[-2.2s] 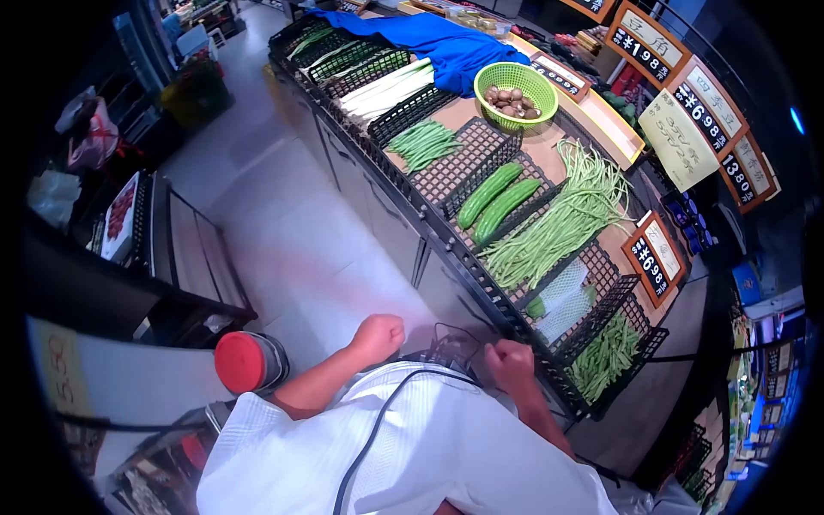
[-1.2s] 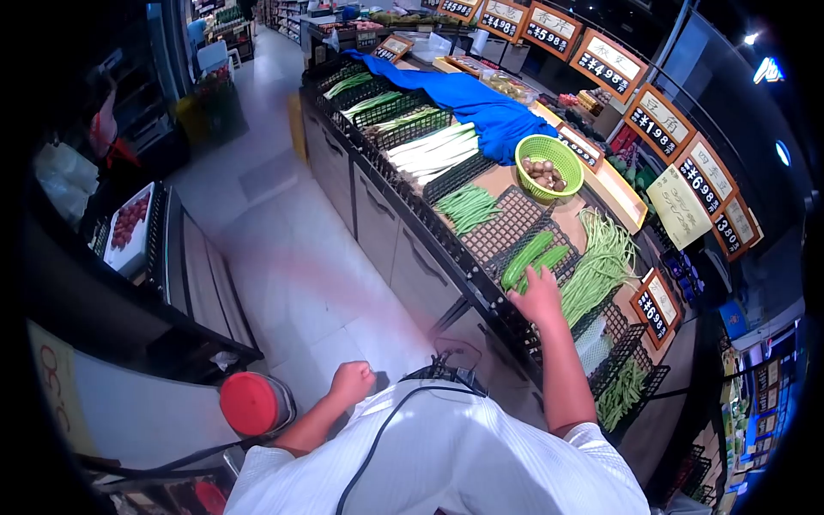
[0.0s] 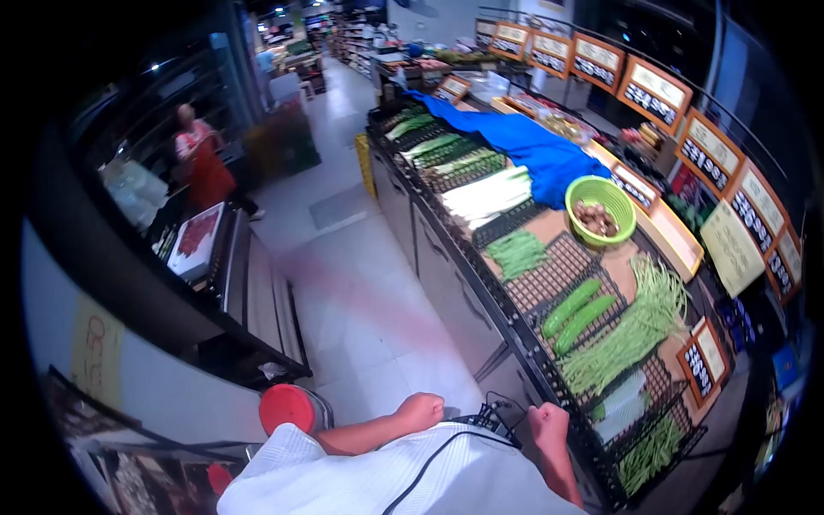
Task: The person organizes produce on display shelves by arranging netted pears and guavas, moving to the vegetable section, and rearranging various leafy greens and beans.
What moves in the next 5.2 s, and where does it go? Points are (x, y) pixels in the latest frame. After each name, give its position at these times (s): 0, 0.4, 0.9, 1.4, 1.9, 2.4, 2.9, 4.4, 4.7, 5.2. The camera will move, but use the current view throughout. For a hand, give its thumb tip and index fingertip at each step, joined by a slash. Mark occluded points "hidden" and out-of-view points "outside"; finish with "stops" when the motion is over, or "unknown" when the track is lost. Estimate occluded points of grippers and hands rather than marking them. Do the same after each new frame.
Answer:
left hand: (442, 409)/(434, 411) (496, 361)/(489, 342) (369, 436)/(365, 436) (381, 441)/(375, 438) (380, 428)/(374, 424) (404, 420)/(399, 415) (417, 437)/(411, 434) (408, 476)/(400, 470) (434, 491)/(425, 488) outside
right hand: (532, 409)/(539, 422) (518, 366)/(532, 336) (554, 379)/(576, 348) (554, 333)/(587, 301) (634, 365)/(635, 387) (578, 438)/(582, 453) (587, 436)/(595, 449) outside outside outside

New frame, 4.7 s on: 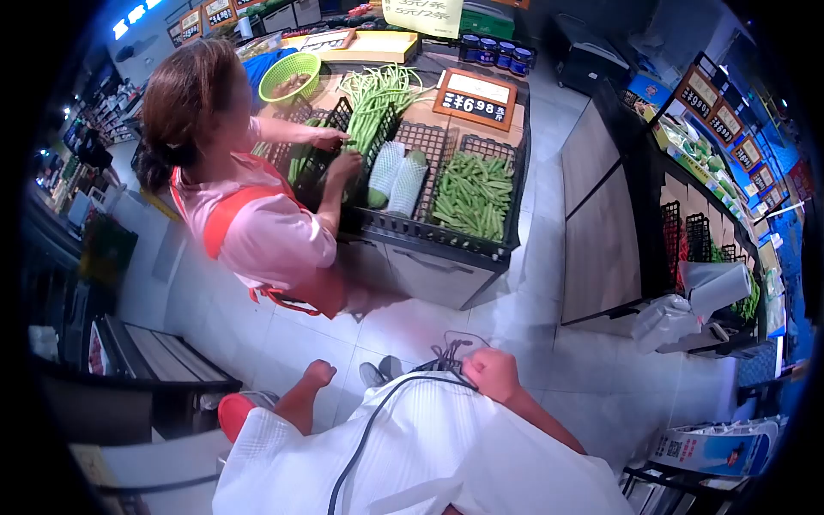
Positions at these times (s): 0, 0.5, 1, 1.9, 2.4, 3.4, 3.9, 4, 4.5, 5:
left hand: (332, 370)/(328, 374) (430, 359)/(420, 361) (495, 197)/(489, 200) (506, 197)/(495, 205) (534, 150)/(538, 162) (507, 345)/(500, 352) (483, 347)/(479, 353) (476, 370)/(470, 376) (483, 323)/(478, 327) (486, 345)/(478, 351)
right hand: (467, 361)/(483, 371) (575, 360)/(586, 370) (605, 329)/(614, 341) (591, 211)/(604, 215) (590, 188)/(601, 189) (594, 135)/(602, 142) (681, 139)/(683, 129) (673, 138)/(684, 137) (598, 179)/(603, 180) (600, 187)/(608, 188)

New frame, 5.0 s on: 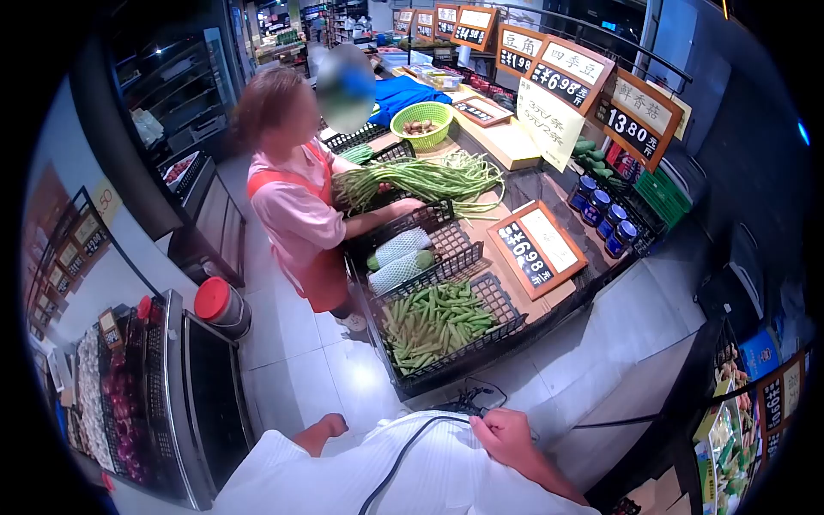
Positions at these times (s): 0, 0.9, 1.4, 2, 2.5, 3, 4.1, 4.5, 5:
left hand: (348, 431)/(343, 428) (418, 254)/(401, 219) (422, 357)/(408, 361) (392, 356)/(382, 363) (358, 281)/(392, 272) (471, 382)/(500, 368) (358, 435)/(353, 439) (368, 422)/(363, 423) (355, 428)/(347, 430)
right hand: (474, 422)/(489, 433) (483, 420)/(501, 430) (493, 413)/(509, 426) (477, 411)/(485, 413) (567, 336)/(531, 318) (467, 416)/(450, 392) (502, 406)/(510, 422) stops

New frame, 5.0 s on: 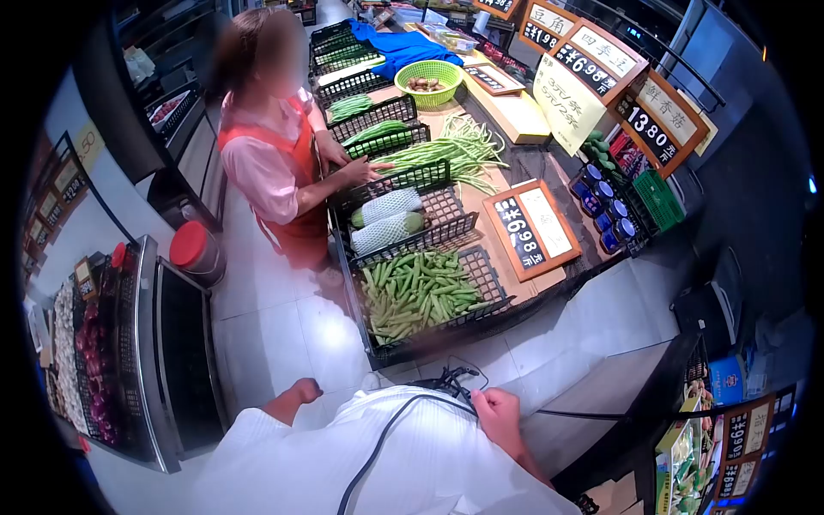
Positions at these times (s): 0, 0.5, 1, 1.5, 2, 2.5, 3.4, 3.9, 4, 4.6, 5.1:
green gourd in white foam net: (388, 232) (388, 232) (388, 232) (389, 225) (398, 222) (399, 214) (388, 232) stops
left hand: (323, 393)/(315, 393) (328, 389)/(321, 390) (310, 295)/(309, 301) (379, 237)/(372, 221) (381, 241)/(376, 227) (390, 228)/(408, 213) (343, 255)/(333, 261) (310, 451)/(304, 447) (317, 440)/(311, 434) (298, 436)/(291, 434) (310, 412)/(306, 410)
right hand: (476, 393)/(483, 408) (471, 393)/(479, 409) (460, 389)/(467, 405) (452, 390)/(457, 408) (460, 393)/(459, 412) (472, 402)/(471, 417) (506, 412)/(509, 424) (457, 501)/(387, 471) unknown

